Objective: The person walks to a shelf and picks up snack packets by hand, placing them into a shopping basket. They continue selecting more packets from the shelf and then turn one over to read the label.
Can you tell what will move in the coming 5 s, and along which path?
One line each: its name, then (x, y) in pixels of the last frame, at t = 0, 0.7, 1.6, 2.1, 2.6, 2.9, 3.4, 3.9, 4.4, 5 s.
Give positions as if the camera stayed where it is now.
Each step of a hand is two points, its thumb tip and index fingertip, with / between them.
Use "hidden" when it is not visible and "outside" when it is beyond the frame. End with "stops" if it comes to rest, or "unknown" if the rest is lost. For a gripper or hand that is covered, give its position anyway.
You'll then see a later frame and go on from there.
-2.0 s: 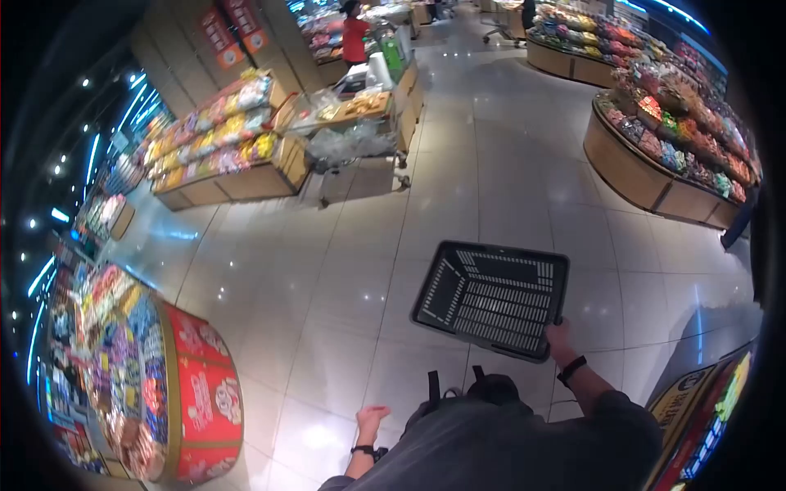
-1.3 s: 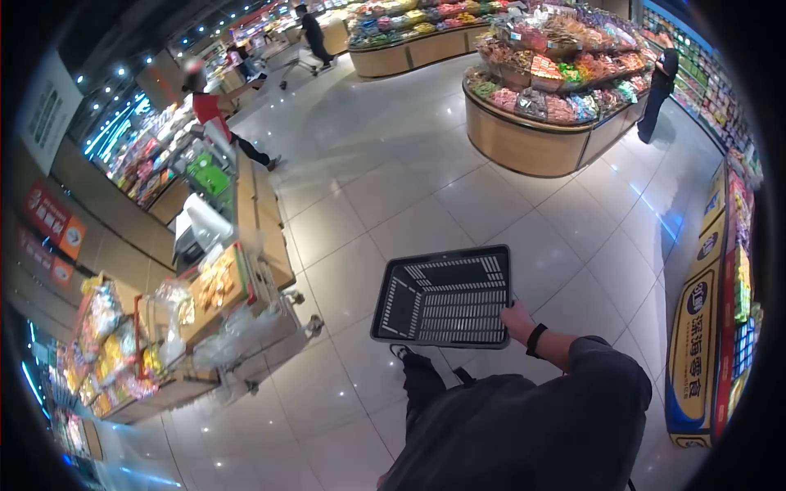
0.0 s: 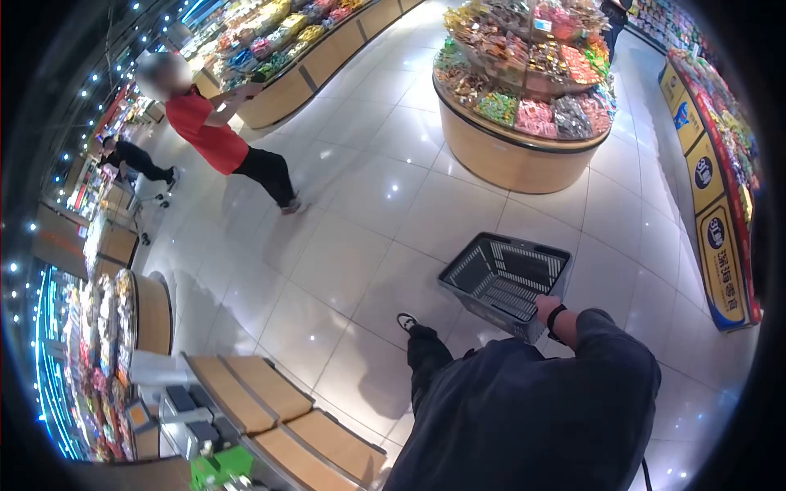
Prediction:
black plastic shopping basket: (506, 282) (432, 198) (395, 116) (390, 89) (402, 57) (410, 51) (415, 34) (432, 15) (450, 9) (461, 6)
left hand: (415, 434)/(411, 435) (311, 223)/(308, 222) (300, 111)/(300, 112) (314, 74)/(315, 75) (326, 58)/(327, 60) (353, 29)/(354, 30) (371, 12)/(371, 13) (380, 10)/(380, 11) outside outside
right hand: (537, 305)/(539, 302) (445, 226)/(446, 227) (385, 134)/(389, 135) (380, 96)/(384, 101) (394, 61)/(396, 65) (397, 55)/(399, 59) (404, 36)/(405, 39) (420, 16)/(419, 18) (438, 10)/(440, 11) (453, 3)/(455, 7)

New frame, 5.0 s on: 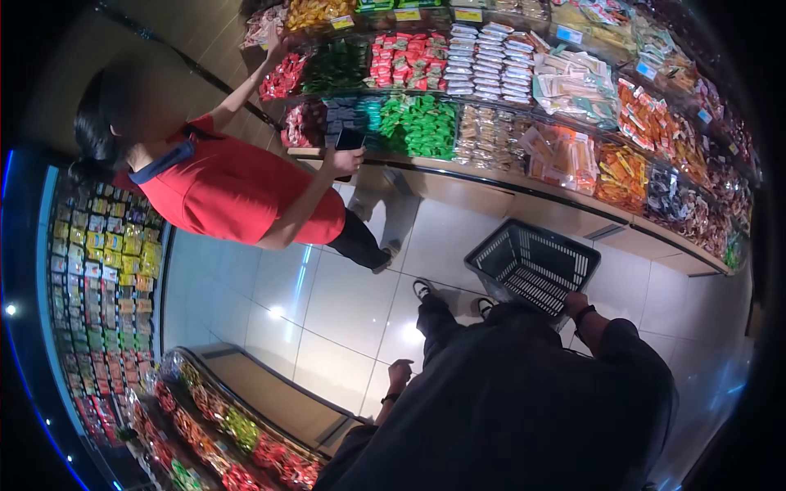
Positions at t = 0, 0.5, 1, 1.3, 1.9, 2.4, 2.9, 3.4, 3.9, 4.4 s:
black plastic shopping basket: (532, 269) (531, 262) (526, 286) (530, 328) (537, 397) (570, 379) (621, 342) (641, 323) (648, 320) (657, 324)
left hand: (404, 365)/(412, 360) (370, 299)/(376, 295) (383, 281)/(393, 281) (394, 295)/(402, 297) (430, 324)/(435, 328) (503, 320)/(507, 322) (543, 299)/(546, 301) (560, 299)/(562, 301) (602, 308)/(602, 309) (611, 306)/(611, 307)
right hand: (561, 291)/(561, 285) (540, 307)/(544, 299) (533, 338)/(534, 335) (517, 381)/(519, 378) (520, 428)/(520, 422) (551, 414)/(552, 411) (615, 385)/(612, 384) (641, 362)/(638, 362) (650, 359)/(646, 358) (659, 354)/(656, 353)

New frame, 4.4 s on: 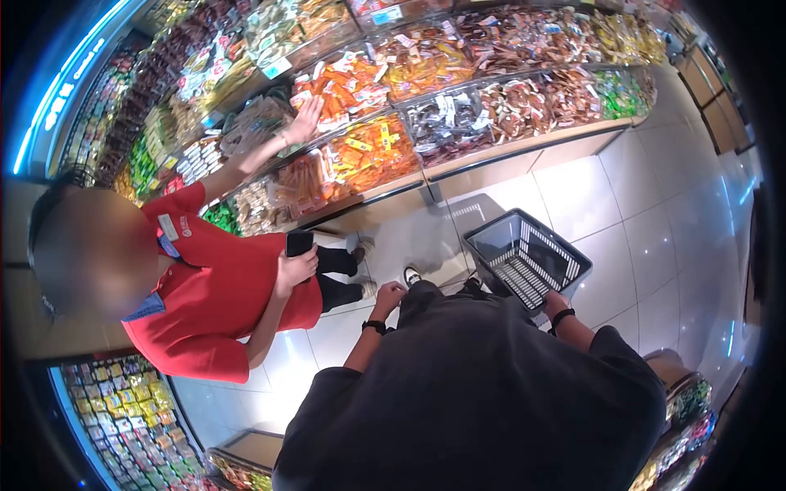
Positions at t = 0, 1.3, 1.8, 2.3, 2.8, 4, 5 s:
black plastic shopping basket: (526, 258) (517, 221) (515, 216) (513, 219) (515, 236) (471, 227) (410, 224)
left hand: (401, 292)/(406, 291) (366, 190)/(359, 170) (371, 193)/(369, 178) (387, 208)/(390, 201) (409, 231)/(411, 224) (372, 220)/(380, 221) (338, 242)/(334, 246)
right hand: (547, 289)/(545, 288) (537, 270)/(542, 269) (534, 272)/(543, 267) (535, 273)/(539, 269) (539, 278)/(540, 279) (557, 269)/(553, 253) (497, 221)/(502, 223)

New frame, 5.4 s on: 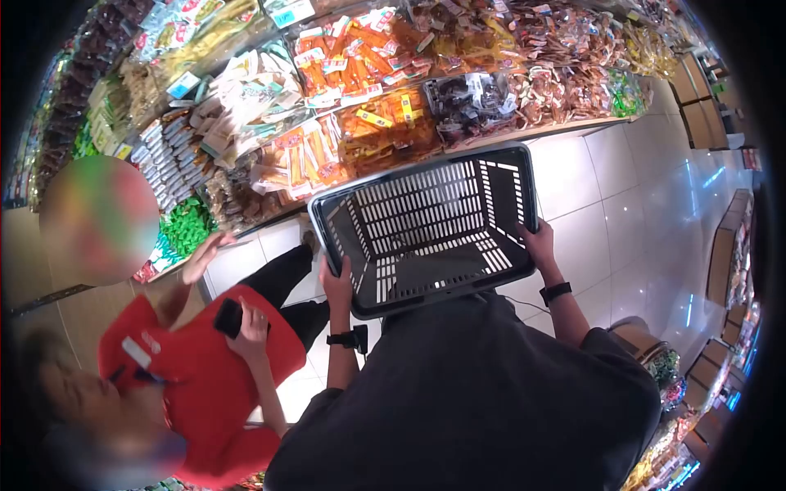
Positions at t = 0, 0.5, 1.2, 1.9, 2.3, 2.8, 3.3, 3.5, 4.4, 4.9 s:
black plastic shopping basket: (425, 228) (405, 227) (402, 196) stops
bunch of orange snack packets: hidden hidden hidden (365, 38) (355, 30) (389, 204) (400, 213) stops
bunch of orange snack packets: hidden hidden hidden hidden hidden hidden (396, 33) (397, 33) (377, 104) (393, 190)
left hand: (346, 258)/(337, 253) (331, 249)/(324, 247) (328, 225)/(316, 221) stops
right hand: (518, 224)/(521, 225) (496, 218)/(498, 219) (490, 181)/(501, 171) (369, 59)/(357, 29) (368, 55)/(366, 26) (394, 218)/(391, 197) (395, 68)/(397, 32) (397, 68)/(390, 32) (402, 127)/(374, 99) (350, 113)/(358, 99)

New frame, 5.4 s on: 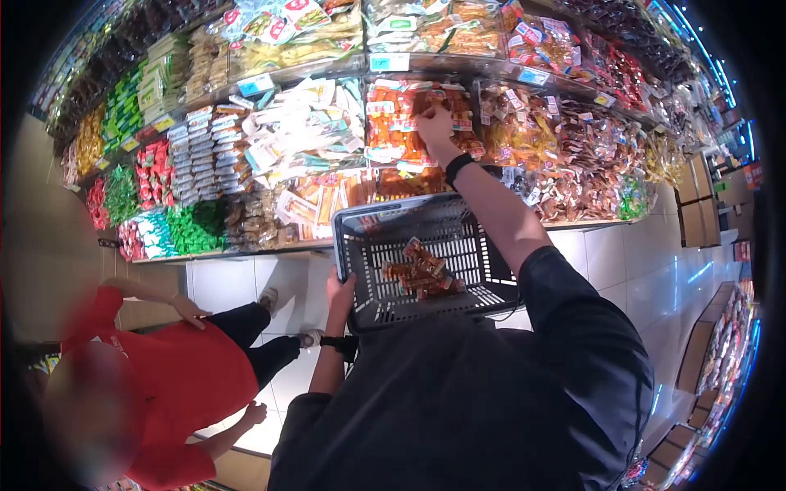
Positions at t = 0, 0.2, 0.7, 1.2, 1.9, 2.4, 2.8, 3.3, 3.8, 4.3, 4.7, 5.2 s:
bunch of orange snack packets: (426, 110) (428, 134) (432, 275) (421, 280) (428, 250) (428, 253) hidden hidden hidden hidden hidden hidden
bunch of orange snack packets: hidden hidden hidden hidden hidden (419, 137) (426, 135) (417, 253) hidden hidden hidden hidden
bunch of orange snack packets: hidden hidden hidden hidden hidden hidden hidden hidden (455, 108) (452, 102) (444, 174) hidden
right hand: (416, 116)/(423, 117) (430, 128)/(439, 130) (429, 274)/(435, 268) (432, 285)/(432, 276) (437, 260)/(438, 243) (408, 151)/(434, 133) (409, 144)/(441, 134) (424, 270)/(428, 254) (436, 124)/(464, 98) (448, 107)/(462, 85) (440, 197)/(439, 161) (427, 196)/(430, 173)

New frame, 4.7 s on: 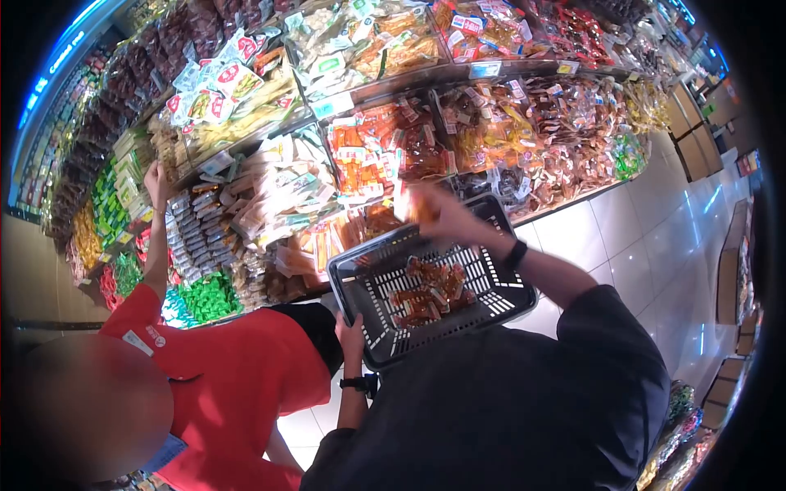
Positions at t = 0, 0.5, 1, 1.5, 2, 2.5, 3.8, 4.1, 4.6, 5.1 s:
bunch of orange snack packets: hidden hidden (408, 147) (412, 150) (418, 284) hidden hidden hidden hidden hidden
bunch of orange snack packets: hidden hidden hidden hidden hidden (369, 164) (431, 281) hidden hidden hidden
left hand: (360, 314)/(347, 308) (359, 314)/(342, 308) (361, 315)/(342, 310) (360, 316)/(343, 310) (359, 314)/(348, 308) (360, 315)/(350, 311) (376, 210)/(357, 197) (384, 205)/(376, 165) (382, 197)/(385, 174) (381, 191)/(383, 177)
right hand: (418, 228)/(408, 192) (407, 228)/(404, 203) (417, 183)/(395, 134) (415, 159)/(409, 134) (429, 298)/(419, 272) (346, 180)/(370, 138) (442, 293)/(435, 268) (418, 207)/(413, 177) (413, 182)/(391, 156) (410, 180)/(384, 152)

